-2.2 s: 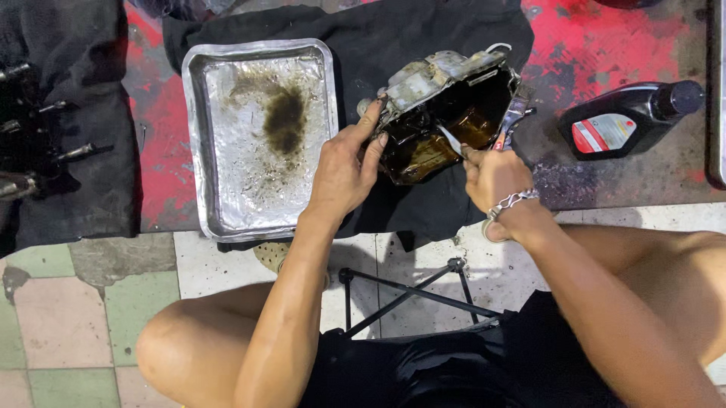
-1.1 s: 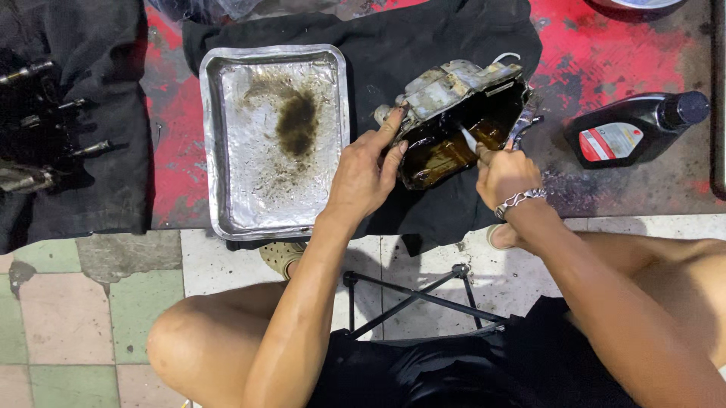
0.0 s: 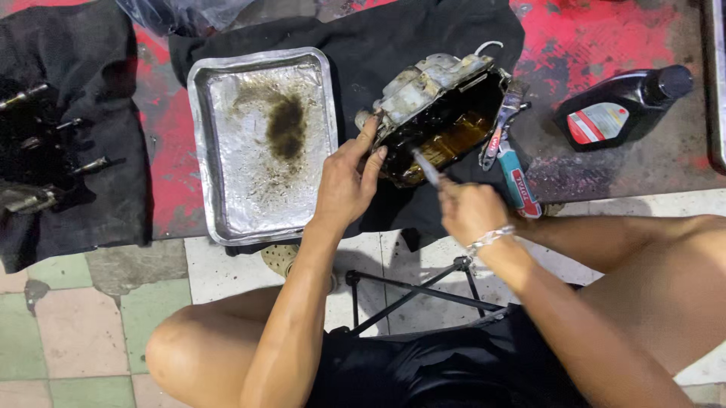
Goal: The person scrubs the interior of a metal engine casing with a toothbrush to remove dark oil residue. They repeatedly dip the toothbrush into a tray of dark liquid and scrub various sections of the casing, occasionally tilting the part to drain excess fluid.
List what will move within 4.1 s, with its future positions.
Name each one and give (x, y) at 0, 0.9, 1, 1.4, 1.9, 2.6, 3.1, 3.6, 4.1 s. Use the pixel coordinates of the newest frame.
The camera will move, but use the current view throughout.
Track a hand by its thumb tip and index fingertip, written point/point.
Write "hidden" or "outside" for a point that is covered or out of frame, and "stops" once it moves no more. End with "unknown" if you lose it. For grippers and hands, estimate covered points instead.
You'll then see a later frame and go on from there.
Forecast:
metal engine casing: (438, 119) (440, 112) (438, 109) (435, 112) (440, 114) (433, 114) (404, 126) (457, 126) (429, 118)
white toothbrush: (429, 170) (429, 191) (420, 179) (432, 186) (452, 169) (441, 164) (433, 173) (440, 177) (443, 186)
left hand: (383, 151)/(374, 116) (383, 155)/(375, 120) (383, 157)/(376, 122) (385, 155)/(378, 120) (389, 158)/(384, 123) (386, 154)/(381, 118) (368, 87)/(370, 50) (435, 157)/(427, 99) (402, 135)/(360, 55)
right hand: (444, 198)/(438, 184) (442, 213)/(434, 195) (438, 209)/(431, 189) (460, 217)/(449, 193) (488, 204)/(470, 180) (471, 185)/(466, 176) (454, 200)/(448, 180) (454, 201)/(448, 182) (458, 211)/(453, 188)

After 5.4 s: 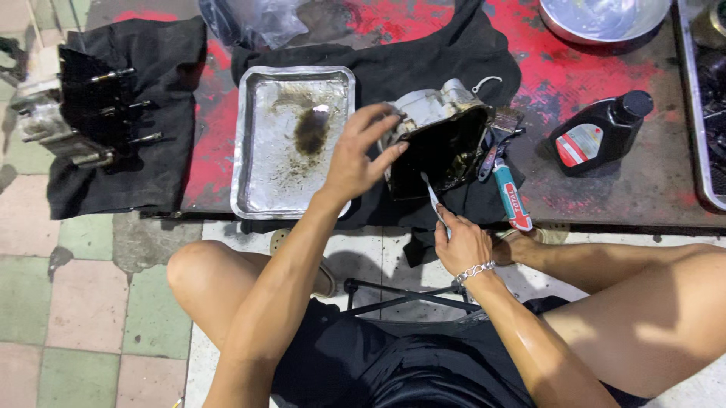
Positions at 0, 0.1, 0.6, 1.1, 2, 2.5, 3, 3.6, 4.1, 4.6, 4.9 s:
white toothbrush: (433, 198) (433, 198) (432, 198) (421, 186) (427, 205) (423, 193) (415, 207) (429, 180) (409, 196) (424, 200) (415, 211)
left hand: (403, 149)/(394, 116) (403, 150)/(398, 123) (399, 152)/(403, 130) stops
right hand: (439, 223)/(439, 204) (439, 222)/(439, 205) (435, 219)/(436, 202) (427, 213)/(427, 202) (431, 230)/(430, 216) (424, 221)/(425, 208) (420, 230)/(419, 214) (430, 199)/(433, 191) (416, 216)/(415, 210) (427, 222)/(427, 211) (421, 235)/(420, 222)

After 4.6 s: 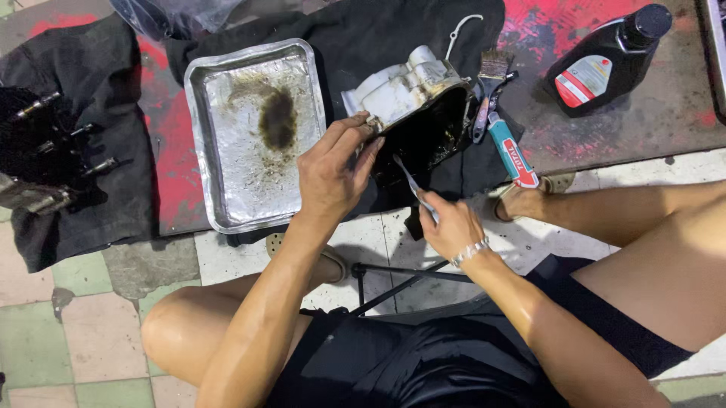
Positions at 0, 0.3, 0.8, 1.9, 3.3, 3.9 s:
white toothbrush: (412, 184) (404, 198) (399, 185) (417, 168) (440, 173) (428, 186)
left hand: (378, 140)/(370, 129) (378, 139)/(370, 127) (378, 141)/(370, 131) (378, 137)/(370, 127) (387, 132)/(379, 121) (381, 125)/(373, 115)
right hand: (419, 208)/(417, 194) (414, 225)/(411, 208) (411, 215)/(409, 200) (433, 205)/(427, 181) (451, 201)/(448, 184) (437, 213)/(432, 194)

